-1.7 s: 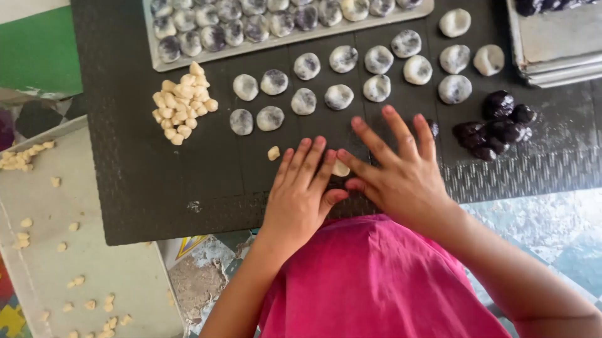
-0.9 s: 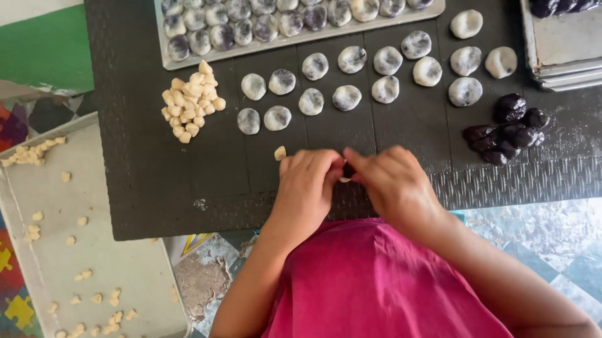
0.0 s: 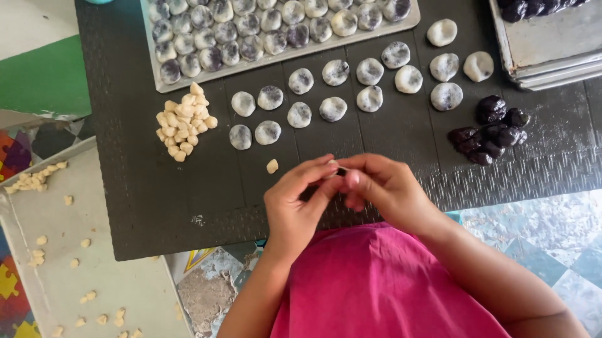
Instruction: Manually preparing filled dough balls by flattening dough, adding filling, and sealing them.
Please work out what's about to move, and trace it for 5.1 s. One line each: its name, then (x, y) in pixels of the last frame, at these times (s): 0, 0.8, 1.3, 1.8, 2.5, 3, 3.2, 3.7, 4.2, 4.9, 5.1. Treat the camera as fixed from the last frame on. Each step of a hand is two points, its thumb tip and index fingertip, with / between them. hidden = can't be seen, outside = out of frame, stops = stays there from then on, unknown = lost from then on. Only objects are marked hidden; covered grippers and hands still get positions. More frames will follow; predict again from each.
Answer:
dough piece made into a filled ball: (339, 169) (339, 180) (340, 178) (412, 110) (405, 115) stops
dough piece made into a filled ball: (272, 166) (272, 166) (289, 172) (309, 178) (343, 181) (345, 175) (344, 175) (342, 175) (339, 175) (335, 180) (343, 172)
dark purple filling lump: (490, 109) (490, 109) (490, 109) (490, 109) (490, 109) (495, 115) (499, 111) (505, 107) (337, 178) (334, 187) hidden
left hand: (343, 180)/(337, 164) (312, 184)/(313, 172) (278, 175)/(276, 161) (314, 183)/(312, 171) (354, 215)/(339, 168) (350, 216)/(340, 174) (349, 214)/(339, 175) (350, 216)/(347, 180) (331, 174)/(331, 170) (329, 190)/(327, 171) (347, 186)/(337, 171)
right hand: (346, 175)/(338, 166) (335, 191)/(332, 152) (329, 179)/(329, 158) (405, 130)/(407, 124) (347, 197)/(341, 168) (485, 120)/(497, 102) (488, 121)/(489, 100) (497, 121)/(497, 97) (341, 192)/(340, 181) (341, 186)/(343, 171) (345, 175)/(346, 171)

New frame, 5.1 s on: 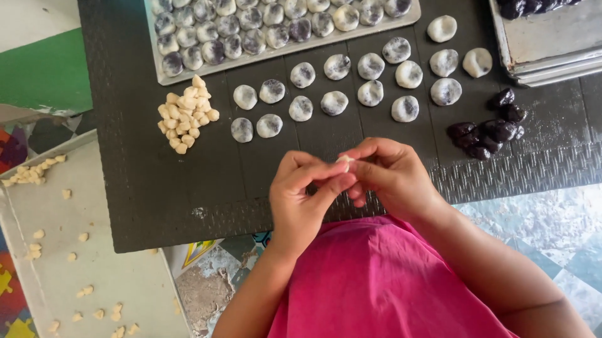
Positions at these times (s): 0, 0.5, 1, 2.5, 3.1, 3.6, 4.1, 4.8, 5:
dough piece made into a filled ball: (345, 163) (347, 165) (344, 177) (372, 115) stops
dark purple filling lump: (501, 99) (501, 99) (501, 99) (501, 99) (501, 99) (498, 90) (344, 172) (337, 169) hidden
left hand: (349, 176)/(340, 161) (345, 170)/(346, 163) (341, 186)/(330, 165) (248, 176)/(251, 164) (357, 203)/(341, 158) (359, 205)/(357, 174) (340, 165)/(338, 161) (335, 179)/(322, 152) (346, 176)/(336, 150)
right hand: (347, 167)/(348, 163) (357, 162)/(343, 149) (348, 178)/(338, 148) (347, 167)/(347, 143) (355, 182)/(353, 149) (494, 100)/(498, 79) (355, 183)/(348, 175) (343, 168)/(345, 159) (344, 160)/(344, 157)

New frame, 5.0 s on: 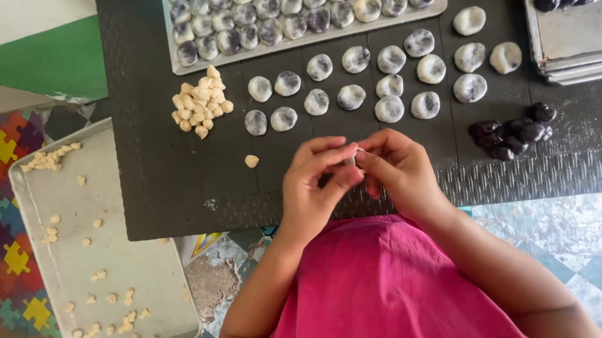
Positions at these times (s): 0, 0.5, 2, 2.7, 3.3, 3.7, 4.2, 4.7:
dough piece made into a filled ball: (356, 157) (354, 169) (354, 126) stops
dough piece made into a filled ball: (251, 161) (251, 161) (314, 174) (351, 168) (349, 167) (348, 168) (350, 185) (361, 179)
dark purple filling lump: hidden hidden hidden hidden (433, 138) (348, 169) (358, 189) hidden
left hand: (363, 172)/(353, 145) (356, 172)/(346, 149) (316, 183)/(309, 169) (360, 201)/(349, 159) (340, 169)/(338, 157) (342, 170)/(340, 165) (344, 189)/(343, 173) (363, 189)/(355, 172)
right hand: (360, 156)/(359, 152) (361, 169)/(352, 152) (325, 178)/(326, 154) (393, 149)/(393, 131) (423, 154)/(431, 125) (365, 175)/(353, 169) (348, 203)/(347, 175) (371, 191)/(362, 173)

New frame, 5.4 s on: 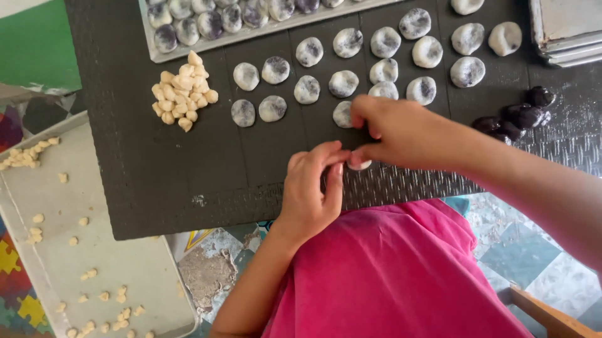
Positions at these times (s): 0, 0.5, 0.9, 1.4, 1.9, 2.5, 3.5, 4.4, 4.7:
dough piece made into a filled ball: (359, 162) (362, 162) (327, 126) (315, 117) stops
dough piece made into a filled ball: hidden hidden (183, 118) (341, 151) (349, 154) (349, 154) (350, 165) (363, 157) (357, 161)
dark purple filling lump: hidden hidden hidden hidden hidden (470, 110) (354, 168) hidden hidden
left hand: (339, 165)/(342, 144) (301, 157)/(311, 150) (179, 128)/(175, 118) (331, 174)/(332, 149) (363, 192)/(352, 150) (346, 157)/(344, 142) (347, 182)/(340, 148) (362, 159)/(362, 153) (344, 172)/(349, 160)
right hand: (355, 160)/(358, 126) (357, 160)/(349, 139) (324, 140)/(327, 142) (343, 159)/(343, 150) (461, 125)/(433, 104) (462, 124)/(476, 95) (360, 169)/(364, 154) (363, 155)/(369, 142) (357, 168)/(363, 133)

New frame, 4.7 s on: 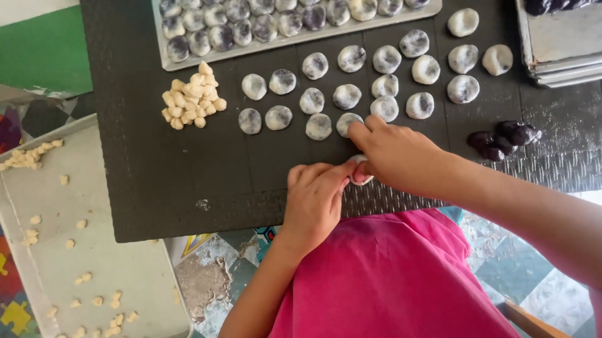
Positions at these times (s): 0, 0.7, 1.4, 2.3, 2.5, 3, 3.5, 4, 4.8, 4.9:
dough piece made into a filled ball: (358, 170) (297, 125) (293, 139) stops
dough piece made into a filled ball: hidden (187, 118) (354, 161) (357, 164) (355, 167) (351, 176) (366, 159) (364, 163) (358, 170) (359, 170)
dark purple filling lump: (480, 140) (480, 140) (480, 140) (428, 141) (359, 162) hidden hidden hidden hidden hidden
left hand: (346, 179)/(351, 168) (194, 123)/(189, 120) (361, 199)/(351, 156) (354, 169)/(351, 156) (351, 162)/(347, 161) (345, 178)/(348, 166) (373, 177)/(365, 155) (367, 171)/(363, 156) (338, 171)/(346, 156) (340, 169)/(346, 157)
right hand: (358, 177)/(365, 143) (286, 142)/(293, 151) (350, 188)/(348, 163) (430, 150)/(431, 128) (363, 170)/(362, 158) (356, 173)/(351, 168) (370, 162)/(367, 158) (371, 167)/(366, 153) (358, 174)/(364, 142) (353, 170)/(362, 141)

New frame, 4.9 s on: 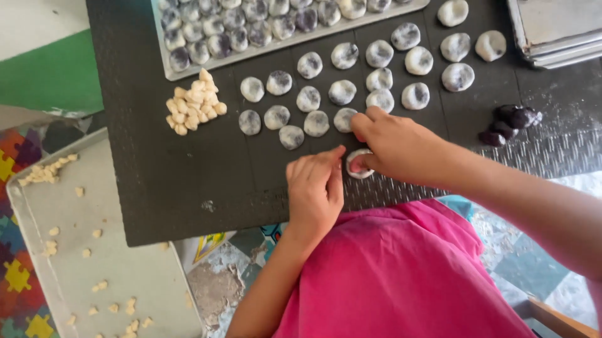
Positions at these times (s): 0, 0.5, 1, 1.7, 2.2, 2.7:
dough piece made into a filled ball: (359, 163) (376, 164) (391, 167) (248, 124) outside hidden
pale filled dough ball: (490, 45) (494, 44) (499, 9) outside outside hidden
pale filled dough ball: (452, 12) (452, 12) (452, 12) (447, 19) outside outside
purple-mottled filled dough ball: (249, 122) (249, 122) (249, 122) (240, 132) (284, 13) outside
left hand: (338, 161)/(344, 149) (370, 166)/(367, 165) (388, 169)/(384, 168) (252, 125)/(241, 125) outside outside
right hand: (354, 164)/(361, 135) (505, 35)/(496, 12) (497, 12)/outside (449, 25)/(462, 8) outside outside

